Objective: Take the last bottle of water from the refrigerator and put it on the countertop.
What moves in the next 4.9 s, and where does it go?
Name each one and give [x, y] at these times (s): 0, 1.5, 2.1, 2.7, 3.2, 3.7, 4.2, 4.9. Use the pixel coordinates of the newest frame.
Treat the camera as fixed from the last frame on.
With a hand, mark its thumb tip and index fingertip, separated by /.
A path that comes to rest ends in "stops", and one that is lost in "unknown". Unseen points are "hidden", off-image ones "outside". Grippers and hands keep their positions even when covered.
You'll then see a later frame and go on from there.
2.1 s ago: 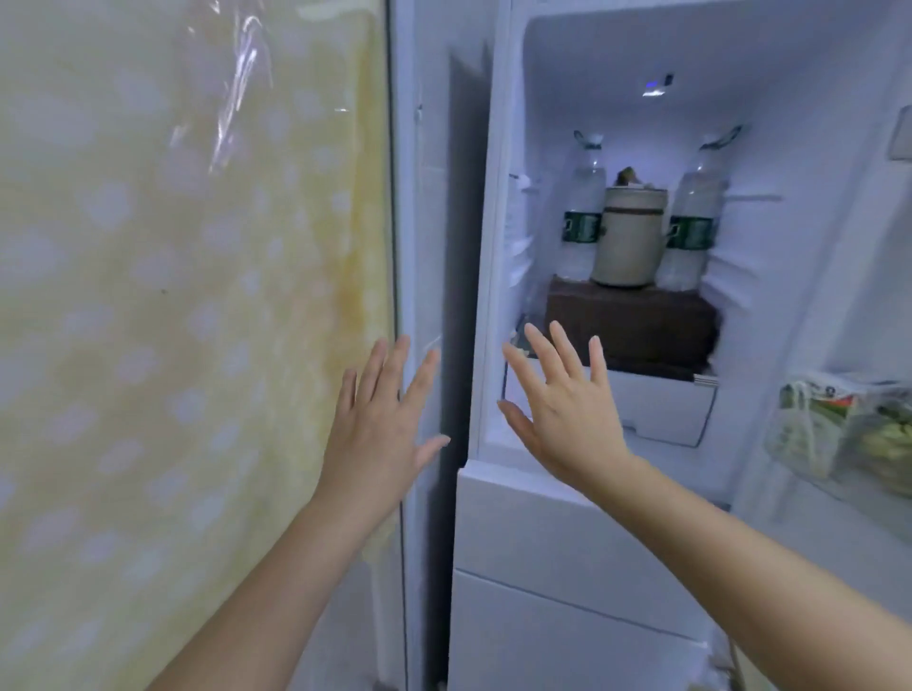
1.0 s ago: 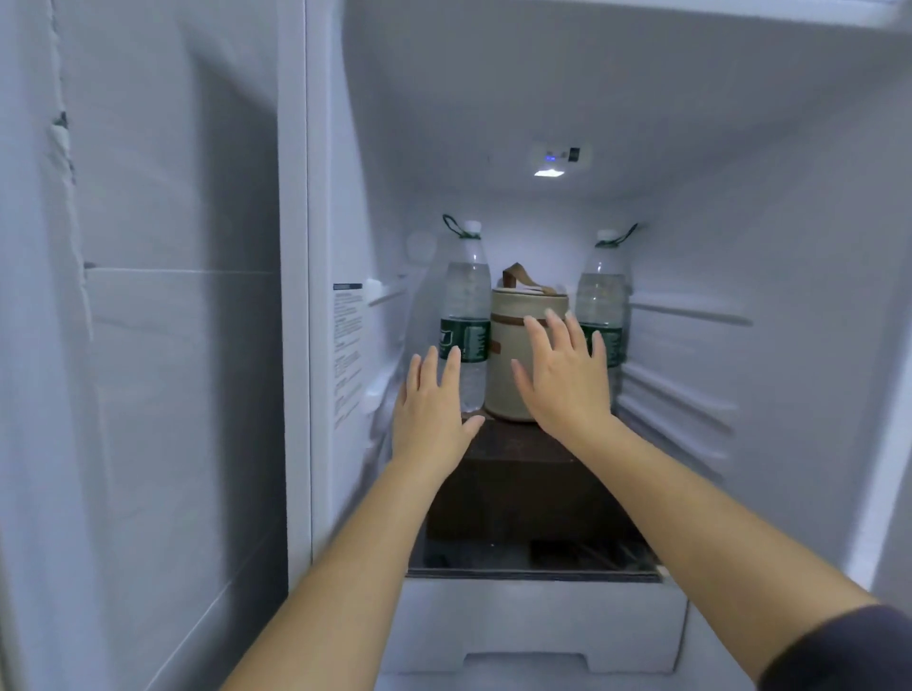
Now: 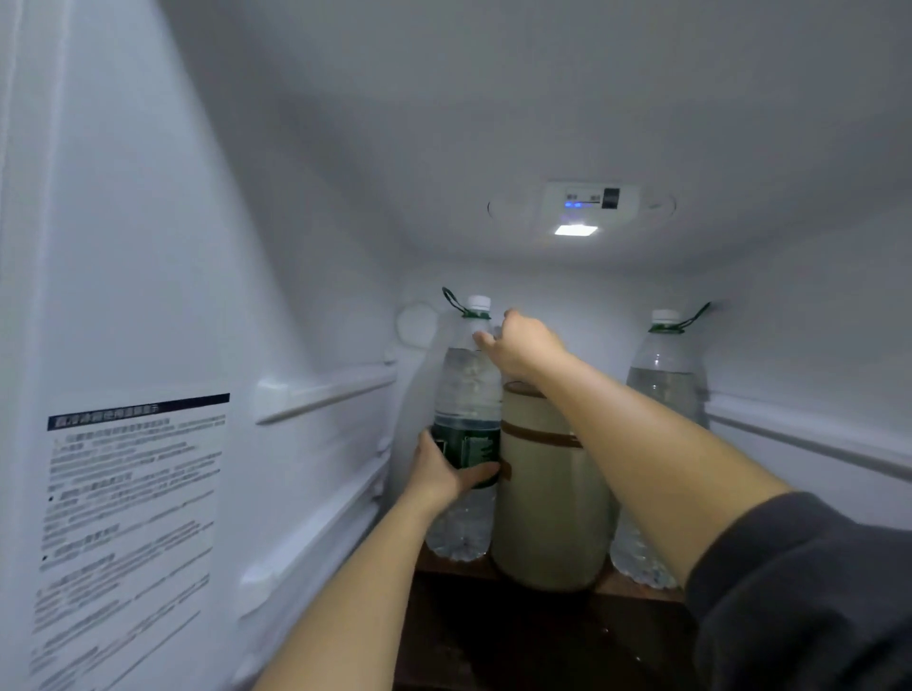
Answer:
large clear water bottle with green label and handle: [467, 427] [506, 467] [610, 511] outside hidden hidden hidden hidden
left hand: [502, 469]/[446, 431] [514, 590]/[457, 504] [404, 541]/[448, 527] outside unknown
right hand: [478, 330]/[506, 329] [533, 325]/[534, 325] [826, 405]/[835, 400] outside unknown

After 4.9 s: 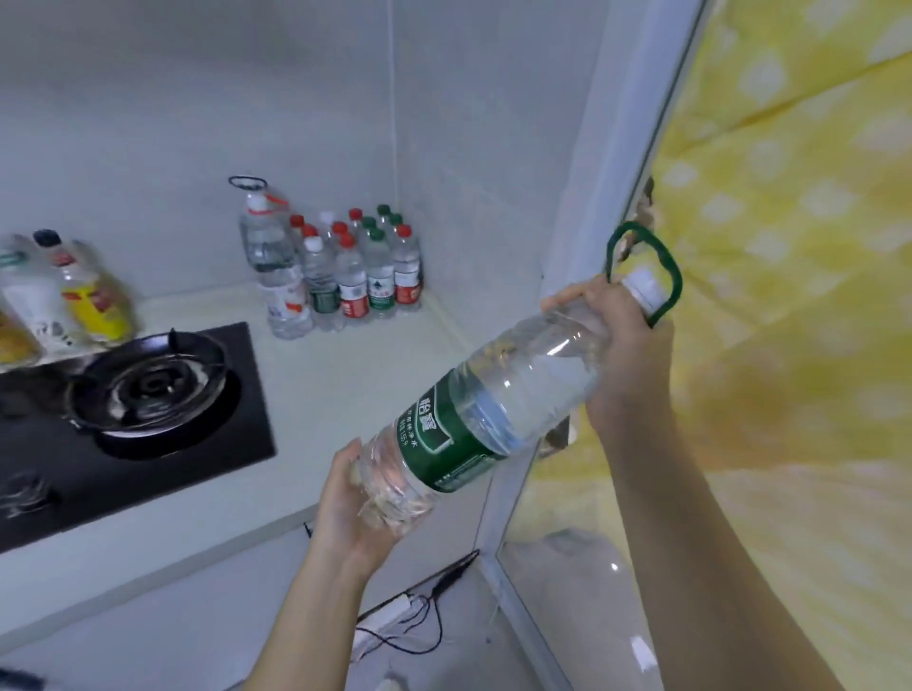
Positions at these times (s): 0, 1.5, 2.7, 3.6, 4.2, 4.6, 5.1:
large clear water bottle with green label and handle: [502, 399] [280, 285] [277, 283] hidden hidden hidden hidden
left hand: [363, 440]/[408, 446] [311, 335]/[281, 326] [289, 329]/[253, 307] [591, 437]/[599, 413] unknown
right hand: [578, 292]/[562, 303] [254, 234]/[260, 229] [317, 285]/[329, 249] [629, 450]/[681, 413] unknown

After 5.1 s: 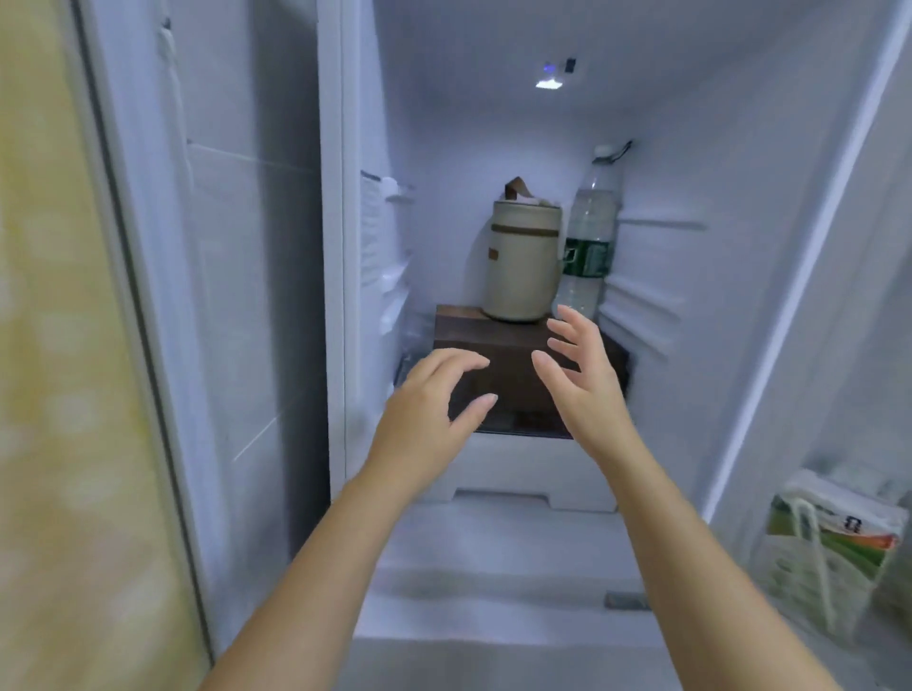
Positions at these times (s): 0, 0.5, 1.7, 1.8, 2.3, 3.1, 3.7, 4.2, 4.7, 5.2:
large clear water bottle with green label and handle: [589, 239] [589, 239] [586, 240] [587, 239] [601, 249] [603, 242] [602, 229] [571, 223] [550, 246] [498, 298]
left hand: [487, 395]/[486, 366] [536, 294]/[534, 276] [541, 246]/[542, 204] [540, 248]/[542, 206] [542, 250]/[544, 206] [608, 282]/[586, 240] [593, 308]/[576, 263] [487, 250]/[505, 260] [452, 280]/[476, 280] [408, 378]/[425, 369]
right hand: [536, 352]/[557, 306] [585, 243]/[609, 228] [591, 161]/[593, 172] [594, 158]/[595, 170] [600, 154]/[606, 158] [612, 155]/[617, 159] [627, 133]/[627, 137] [648, 137]/[643, 143] [629, 162]/[634, 163] [569, 173]/[567, 169]

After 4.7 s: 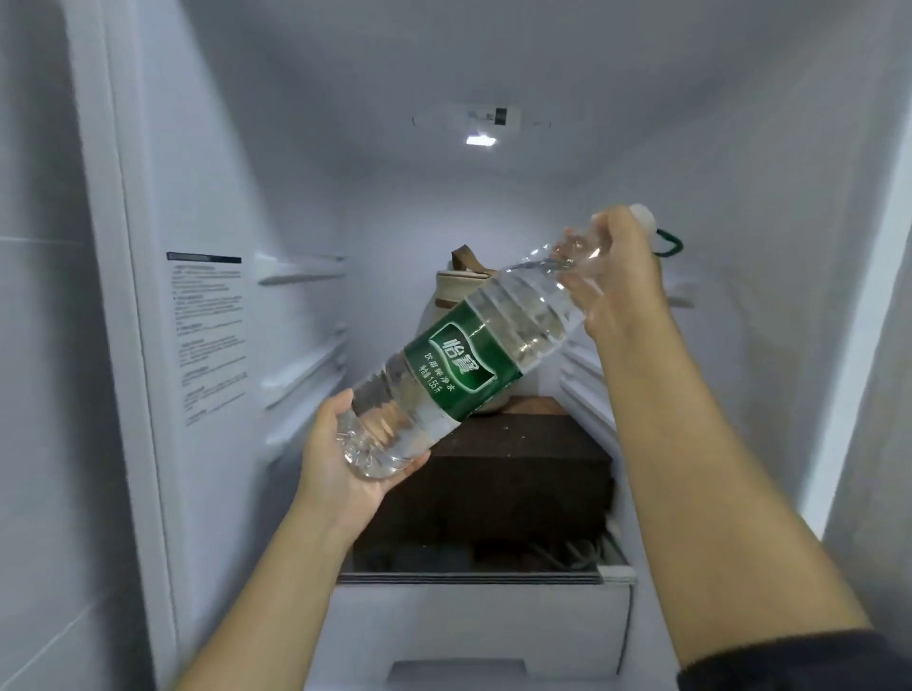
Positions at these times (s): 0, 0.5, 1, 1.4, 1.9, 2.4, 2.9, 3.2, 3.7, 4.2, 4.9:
large clear water bottle with green label and handle: [487, 342] [397, 476] hidden hidden hidden hidden hidden hidden hidden hidden hidden
left hand: [357, 392]/[390, 390] [202, 636]/[248, 601] unknown
right hand: [582, 231]/[587, 233] [486, 253]/[485, 247] outside unknown

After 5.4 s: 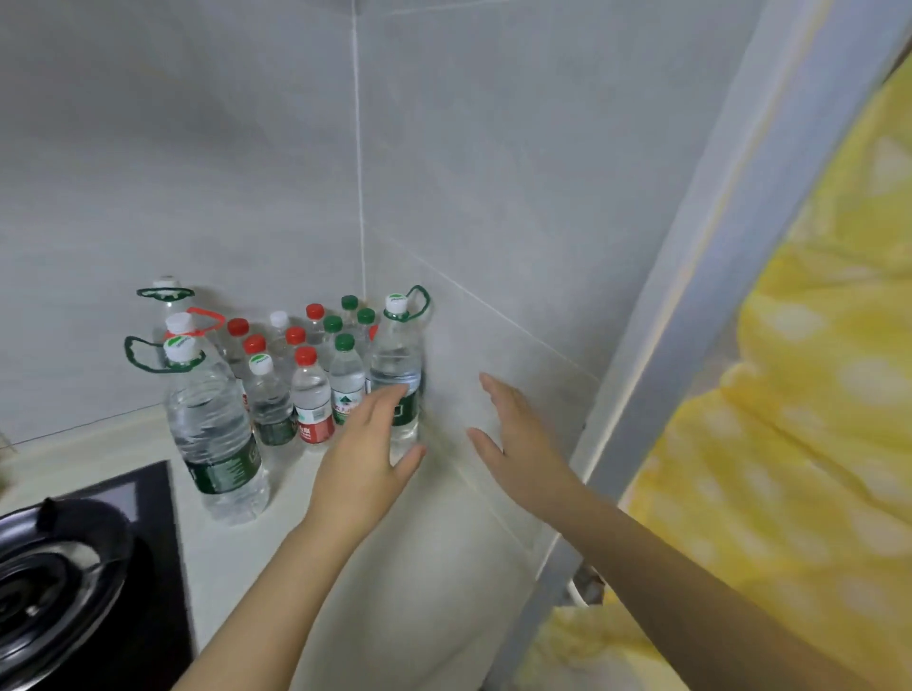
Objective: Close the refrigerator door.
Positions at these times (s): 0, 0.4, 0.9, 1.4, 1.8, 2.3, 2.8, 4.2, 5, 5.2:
left hand: [424, 443]/[406, 384] [670, 529]/[688, 442] unknown
right hand: [470, 425]/[482, 371] [789, 584]/[848, 496] unknown

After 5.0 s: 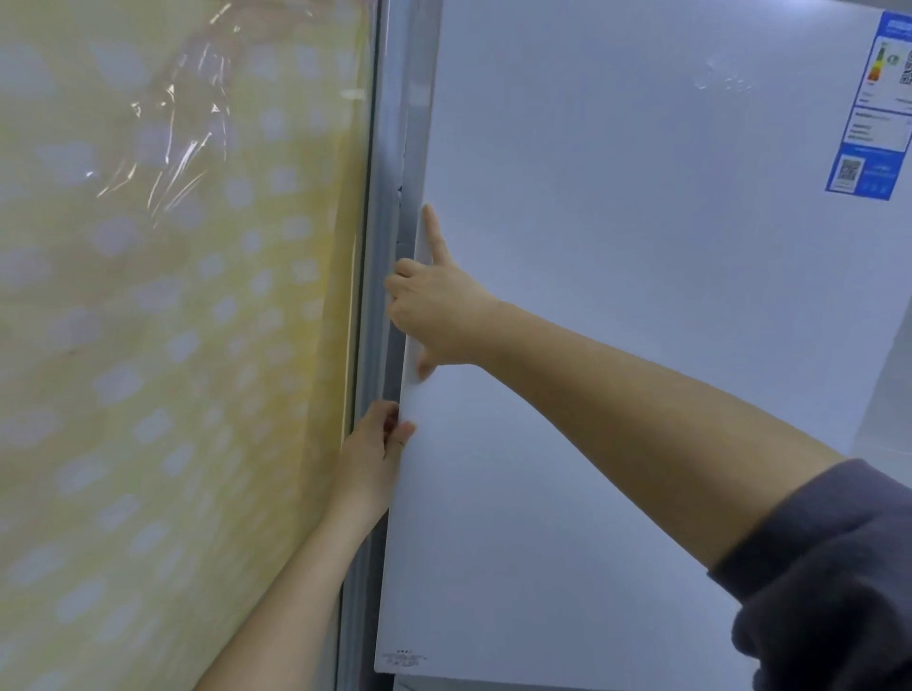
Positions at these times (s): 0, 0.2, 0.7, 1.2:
left hand: [408, 417]/[413, 424] [413, 401]/[416, 407] [429, 380]/[432, 382] [437, 373]/[442, 375]
right hand: [413, 378]/[416, 321] [416, 360]/[424, 317] [433, 341]/[439, 305] [440, 336]/[448, 300]

